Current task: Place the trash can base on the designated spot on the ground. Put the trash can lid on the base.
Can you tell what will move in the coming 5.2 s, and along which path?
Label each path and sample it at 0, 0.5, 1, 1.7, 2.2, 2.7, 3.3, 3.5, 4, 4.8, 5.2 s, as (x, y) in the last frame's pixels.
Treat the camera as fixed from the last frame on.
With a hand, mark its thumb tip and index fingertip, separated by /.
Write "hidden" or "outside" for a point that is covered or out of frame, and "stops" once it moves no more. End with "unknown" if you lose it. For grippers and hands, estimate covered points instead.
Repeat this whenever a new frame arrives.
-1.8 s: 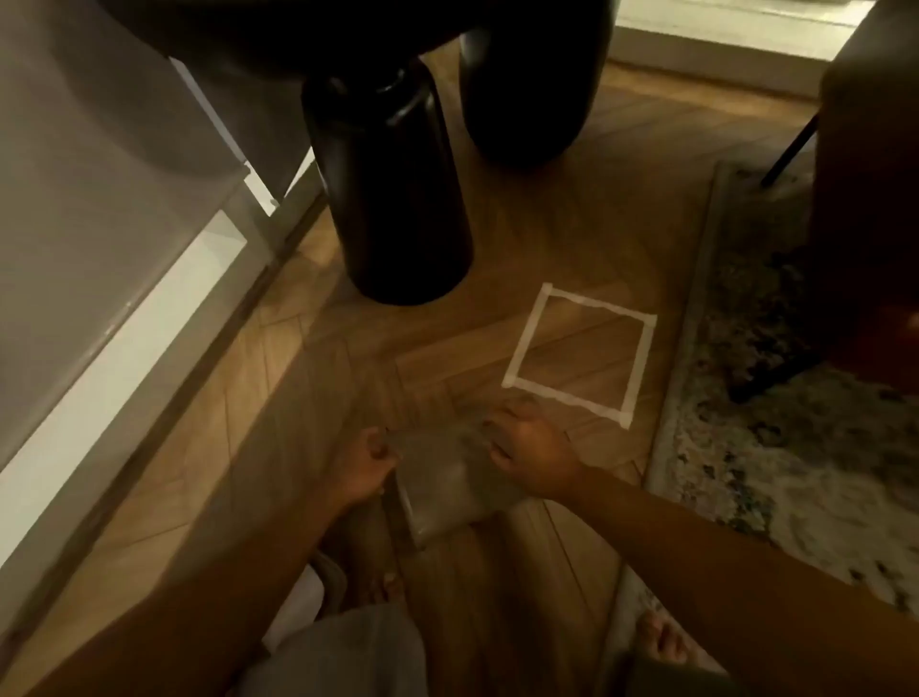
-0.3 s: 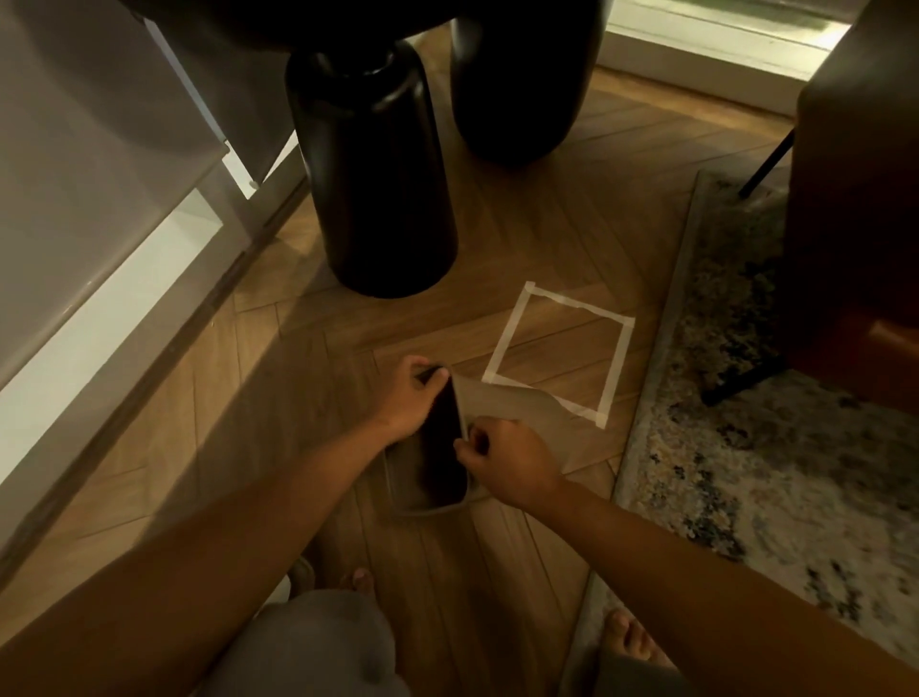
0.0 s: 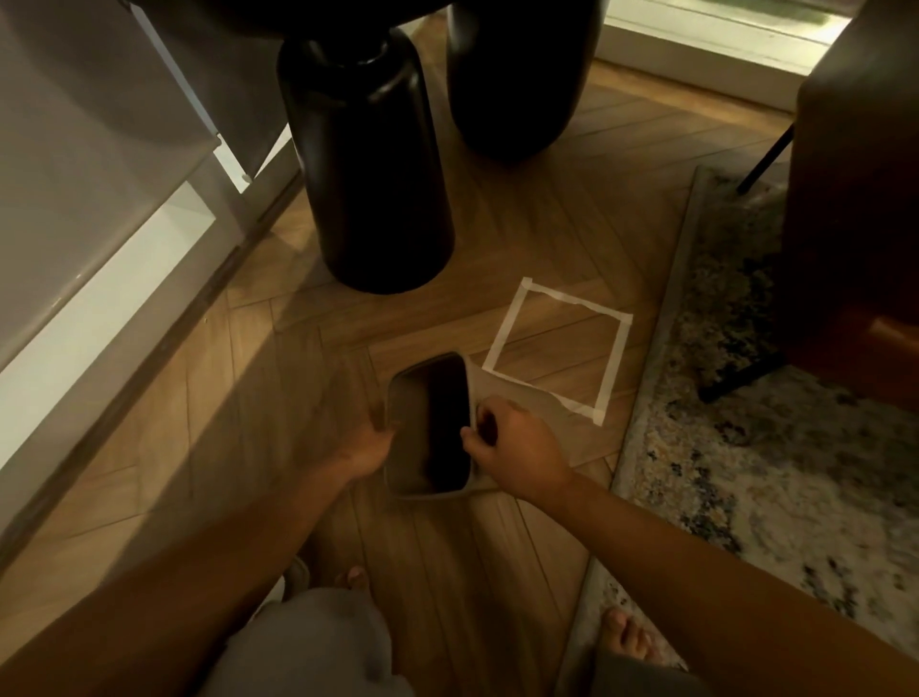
beige plastic trash can base: (467, 428) (469, 400) (511, 437) (531, 460) (523, 447) stops
beige trash can lid with white swing flap: (287, 582) (287, 582) (287, 582) (287, 582) (287, 582) (227, 591) (237, 526) (247, 473) (309, 403) (538, 309) (544, 385)
left hand: (399, 424)/(389, 411) (384, 395)/(401, 382) (431, 412)/(448, 398) (391, 418)/(392, 403) (206, 496)/(203, 483) (170, 564)/(165, 550) (191, 509)/(195, 495) (200, 459)/(199, 447) (249, 372)/(247, 338) (447, 326)/(403, 299) (483, 346)/(478, 335)
right hand: (465, 428)/(482, 430) (536, 403)/(537, 394) (584, 465)/(597, 456) (550, 410)/(559, 383) (327, 440)/(334, 414) (265, 500)/(271, 481) (273, 481)/(278, 470) (275, 467)/(278, 450) (298, 515)/(312, 445) (620, 326)/(597, 319) (649, 357)/(622, 358)

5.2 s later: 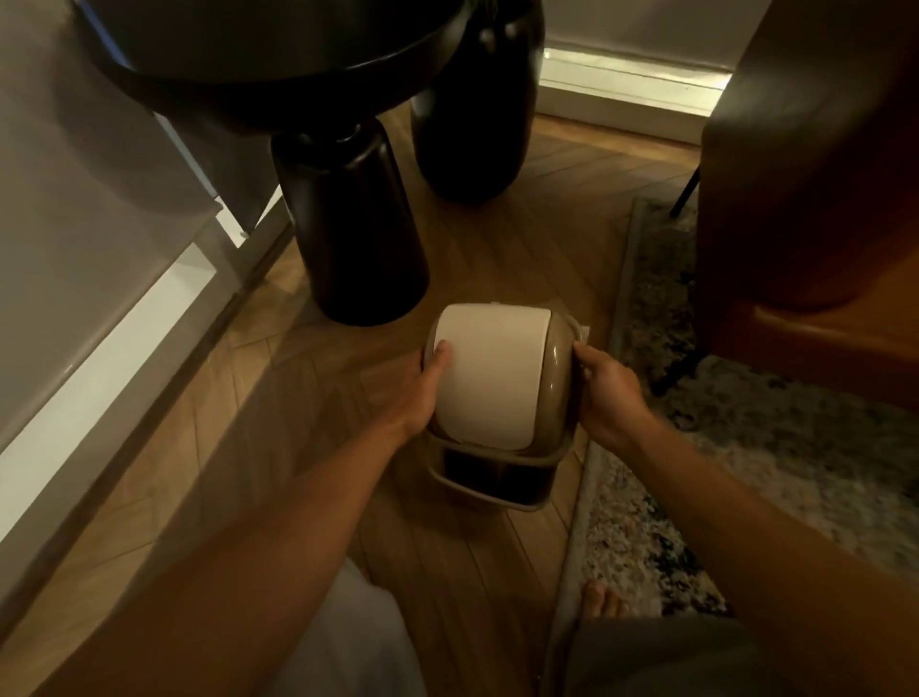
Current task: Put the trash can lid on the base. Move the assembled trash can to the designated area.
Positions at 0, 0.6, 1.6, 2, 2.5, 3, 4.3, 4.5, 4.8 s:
beige plastic trash can base: (491, 474) (491, 474) (491, 474) (491, 474) (491, 474) (491, 474) (490, 503) (491, 494) (494, 471)
beige trash can lid with white swing flap: (501, 381) (493, 420) (502, 429) (498, 434) (502, 435) (499, 435) (502, 436) (504, 435) (506, 419)
left hand: (444, 346)/(442, 342) (458, 373)/(451, 382) (469, 415)/(445, 400) (462, 419)/(437, 406) (463, 463)/(442, 420) (455, 478)/(444, 418) (467, 500)/(443, 394) (485, 472)/(452, 394) (482, 427)/(457, 386)
right hand: (572, 347)/(555, 351) (542, 393)/(555, 385) (542, 430)/(558, 406) (542, 443)/(561, 414) (528, 472)/(545, 433) (515, 504)/(552, 436) (503, 511)/(564, 428) (504, 489)/(557, 432) (513, 457)/(559, 414)

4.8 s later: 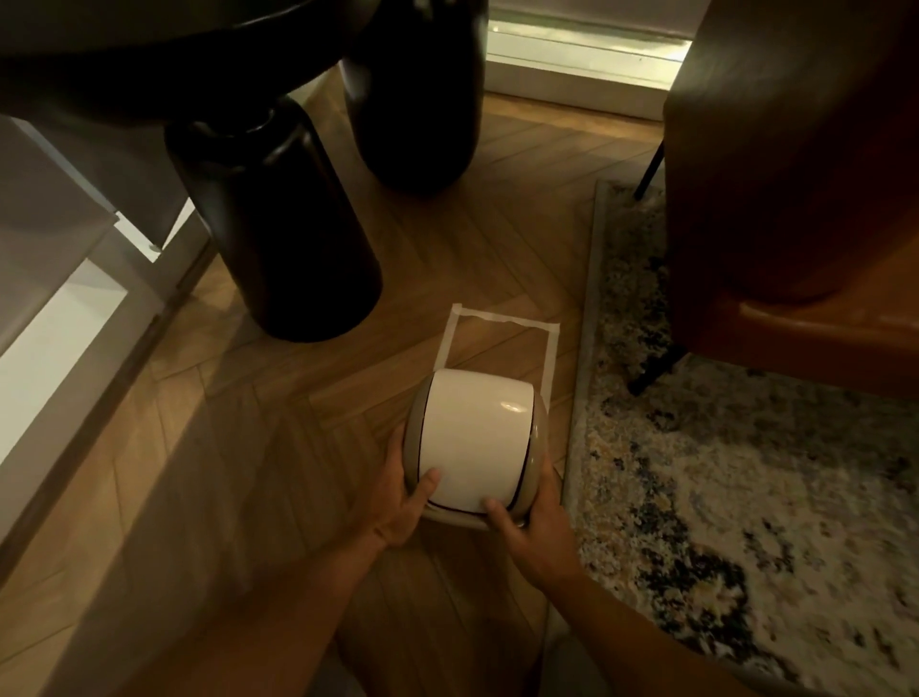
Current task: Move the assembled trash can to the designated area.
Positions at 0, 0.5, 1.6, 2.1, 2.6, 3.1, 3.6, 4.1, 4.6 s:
beige plastic trash can base: (462, 517) (470, 433) (477, 318) (477, 305) (477, 308) (480, 312) (502, 338) (519, 367) (516, 369)
beige trash can lid with white swing flap: (475, 443) (474, 370) (479, 250) (479, 240) (479, 240) (484, 245) (517, 274) (535, 299) (530, 300)
left hand: (444, 467)/(413, 417) (449, 392)/(418, 364) (459, 265)/(424, 251) (442, 232)/(435, 238) (430, 263)/(419, 248) (434, 274)/(425, 254) (463, 299)/(455, 279) (478, 327)/(469, 305) (475, 341)/(462, 306)
right hand: (484, 498)/(533, 441) (488, 414)/(527, 364) (489, 285)/(520, 250) (500, 254)/(514, 246) (527, 278)/(527, 252) (531, 283)/(536, 259) (563, 322)/(567, 296) (579, 354)/(589, 329) (568, 353)/(569, 325)

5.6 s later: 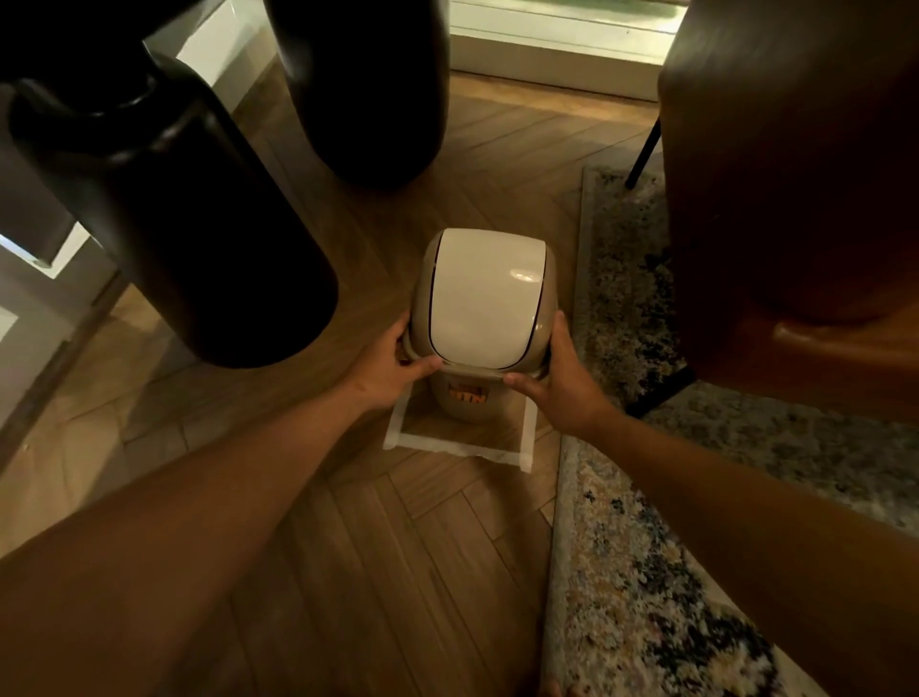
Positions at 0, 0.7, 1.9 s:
left hand: (443, 365)/(424, 310) (445, 350)/(424, 293) (436, 362)/(419, 274)
right hand: (497, 372)/(545, 301) (499, 358)/(542, 295) (517, 373)/(566, 279)

